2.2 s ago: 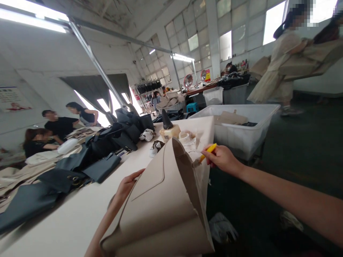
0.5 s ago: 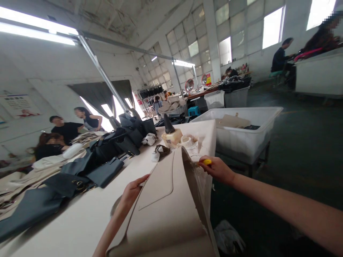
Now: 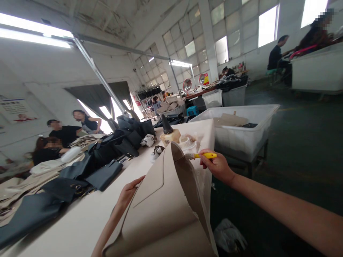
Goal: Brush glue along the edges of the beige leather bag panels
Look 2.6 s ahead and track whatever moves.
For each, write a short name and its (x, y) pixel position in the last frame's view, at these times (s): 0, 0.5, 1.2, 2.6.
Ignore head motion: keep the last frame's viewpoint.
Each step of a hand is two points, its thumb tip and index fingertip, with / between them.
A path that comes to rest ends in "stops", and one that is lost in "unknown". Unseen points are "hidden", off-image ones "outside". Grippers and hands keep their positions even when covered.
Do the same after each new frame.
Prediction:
yellow-handled glue brush: (201, 156) (202, 153) (195, 163) (197, 146)
right hand: (201, 156)/(199, 156) (202, 149)/(201, 152) (194, 165)/(190, 163) (195, 144)/(194, 147)

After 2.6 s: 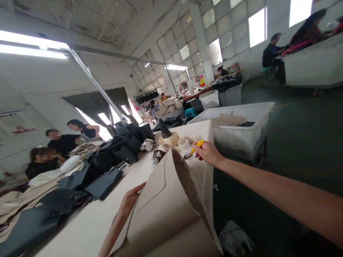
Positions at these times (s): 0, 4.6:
yellow-handled glue brush: (195, 148) (202, 156)
right hand: (193, 147)/(192, 150) (203, 154)/(203, 154)

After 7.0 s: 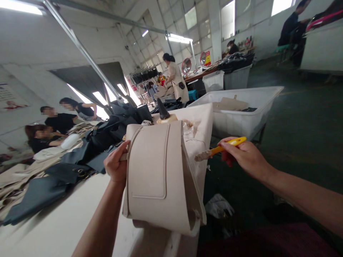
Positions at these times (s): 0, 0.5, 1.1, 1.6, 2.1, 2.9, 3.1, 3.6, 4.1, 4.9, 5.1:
beige leather bag: (161, 177) (163, 171) (167, 183) (166, 184) (168, 182) (169, 179) (169, 180) (169, 180) (155, 174) (162, 185) (162, 187)
yellow-handled glue brush: (219, 149) (219, 150) (211, 147) (202, 138) (203, 139) (210, 150) (205, 146) (217, 163) (218, 147) (205, 162) (204, 162)
left hand: (129, 153)/(128, 143) (132, 150)/(135, 141) (138, 160)/(141, 151) (137, 161)/(141, 152) (140, 160)/(143, 152) (141, 161)/(144, 153) (140, 161)/(144, 153) (141, 162)/(145, 153) (123, 157)/(128, 148) (134, 166)/(138, 158) (134, 166)/(138, 158)
right hand: (221, 143)/(219, 147) (220, 144)/(218, 148) (208, 145)/(208, 149) (201, 135)/(201, 141) (202, 137)/(202, 143) (208, 145)/(208, 149) (206, 142)/(205, 146) (216, 155)/(216, 159) (218, 139)/(218, 144) (202, 157)/(203, 162) (201, 156)/(203, 162)

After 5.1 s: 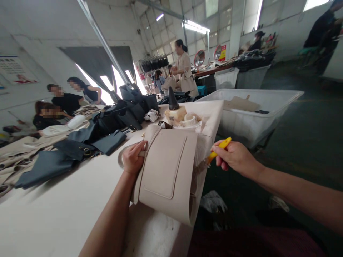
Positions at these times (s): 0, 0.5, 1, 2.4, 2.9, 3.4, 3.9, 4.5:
beige leather bag: (167, 173) (166, 172) (165, 161) (153, 185) (156, 183) (154, 150) (158, 164) (165, 164)
yellow-handled glue brush: (214, 154) (213, 152) (228, 135) (261, 150) (265, 148) (264, 140) (239, 154) (211, 153)
left hand: (142, 149)/(147, 143) (141, 149)/(146, 143) (138, 143)/(141, 139) (143, 157)/(143, 147) (150, 158)/(145, 151) (117, 114)/(111, 113) (98, 138)/(95, 139) (137, 123)/(132, 127)
right hand: (212, 147)/(212, 154) (210, 142)/(212, 152) (231, 128)/(228, 131) (264, 147)/(261, 149) (269, 142)/(262, 144) (268, 137)/(263, 138) (243, 146)/(237, 150) (206, 146)/(211, 158)

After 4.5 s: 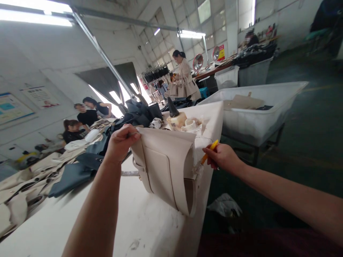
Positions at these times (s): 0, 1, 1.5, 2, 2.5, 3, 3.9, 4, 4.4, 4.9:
beige leather bag: (165, 168) (165, 168) (165, 168) (166, 168) (166, 169) (160, 144) (163, 161) stops
yellow-handled glue brush: (207, 155) (209, 157) (208, 164) (212, 156) (208, 155) (235, 142) (211, 179) (216, 172) (211, 164) (217, 168)
right hand: (202, 149)/(208, 160) (206, 150)/(208, 157) (208, 152)/(210, 159) (210, 148)/(212, 156) (205, 147)/(211, 156) (238, 135)/(235, 139) (212, 181)/(209, 179) (215, 172)/(213, 171) (208, 157)/(213, 171) (213, 170)/(211, 169)

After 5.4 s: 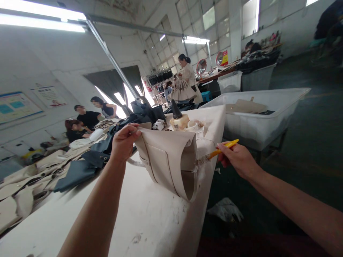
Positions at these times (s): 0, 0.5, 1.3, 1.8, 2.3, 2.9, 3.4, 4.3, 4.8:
yellow-handled glue brush: (217, 151) (208, 150) (216, 143) (243, 141) (209, 150) (208, 149) (208, 147) (223, 122) (195, 117)
left hand: (141, 133)/(137, 135) (143, 132)/(140, 133) (146, 129)/(143, 130) unknown
right hand: (215, 147)/(216, 156) (203, 142)/(209, 152) (216, 136)/(216, 142) (245, 135)/(242, 138) (209, 148)/(208, 152) (201, 146)/(210, 154) (202, 145)/(208, 152) (222, 115)/(222, 121) (193, 112)/(195, 116)

